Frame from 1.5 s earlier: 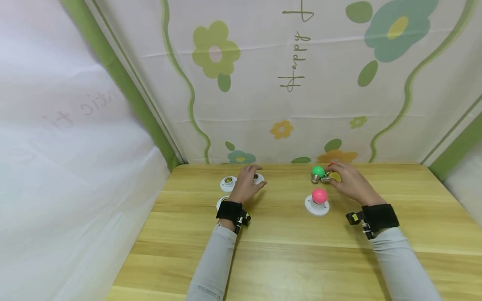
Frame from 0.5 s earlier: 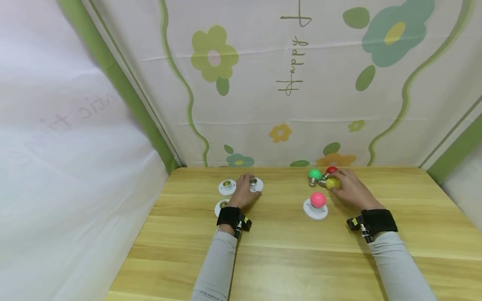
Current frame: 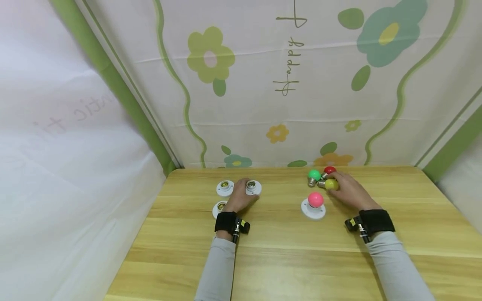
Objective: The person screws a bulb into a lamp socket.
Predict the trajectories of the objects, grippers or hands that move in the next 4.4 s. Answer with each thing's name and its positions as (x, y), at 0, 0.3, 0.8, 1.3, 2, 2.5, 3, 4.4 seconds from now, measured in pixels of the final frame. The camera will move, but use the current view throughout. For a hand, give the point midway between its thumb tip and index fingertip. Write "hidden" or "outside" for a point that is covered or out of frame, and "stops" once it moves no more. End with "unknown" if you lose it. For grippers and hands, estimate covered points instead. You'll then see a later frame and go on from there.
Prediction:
yellow light bulb: (330, 184) (330, 184) (330, 183) (331, 181) (328, 179) (324, 178) (316, 177) (291, 189)
white lamp socket: (253, 187) (254, 188) (253, 188) (255, 191) (259, 193) (266, 194) (271, 195) (285, 200)
left hand: (255, 189) (256, 189) (256, 188) (257, 188) (262, 189) (270, 193) (276, 193) (294, 196)
right hand: (330, 185) (330, 184) (328, 184) (328, 182) (326, 180) (321, 178) (313, 178) (289, 191)

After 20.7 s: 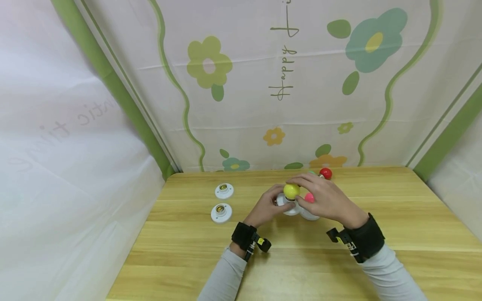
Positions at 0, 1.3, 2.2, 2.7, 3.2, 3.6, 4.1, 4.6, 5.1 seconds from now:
left hand: (296, 199) (296, 198) (295, 197) (296, 197) (294, 196) (292, 196) (291, 195) (275, 188) (273, 188)
right hand: (292, 193) (291, 194) (290, 192) (291, 192) (287, 192) (286, 192) (287, 194) (285, 193) (282, 196)

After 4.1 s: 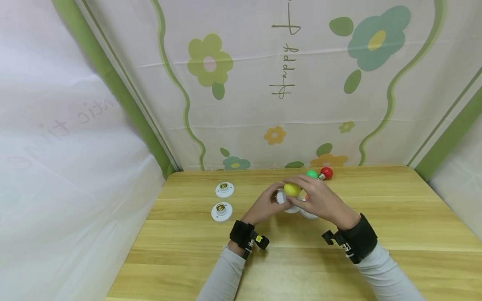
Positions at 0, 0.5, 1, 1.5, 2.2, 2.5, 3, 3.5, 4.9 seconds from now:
yellow light bulb: (291, 190) (292, 191) (288, 192) (285, 195) stops
left hand: (292, 195) (276, 187) (274, 187) (275, 188) (274, 187) (274, 187) (275, 188) (275, 187) (227, 208)
right hand: (287, 193) (286, 193) (283, 195) (280, 198) (280, 201) (281, 202) (281, 202) (291, 187) (325, 170)

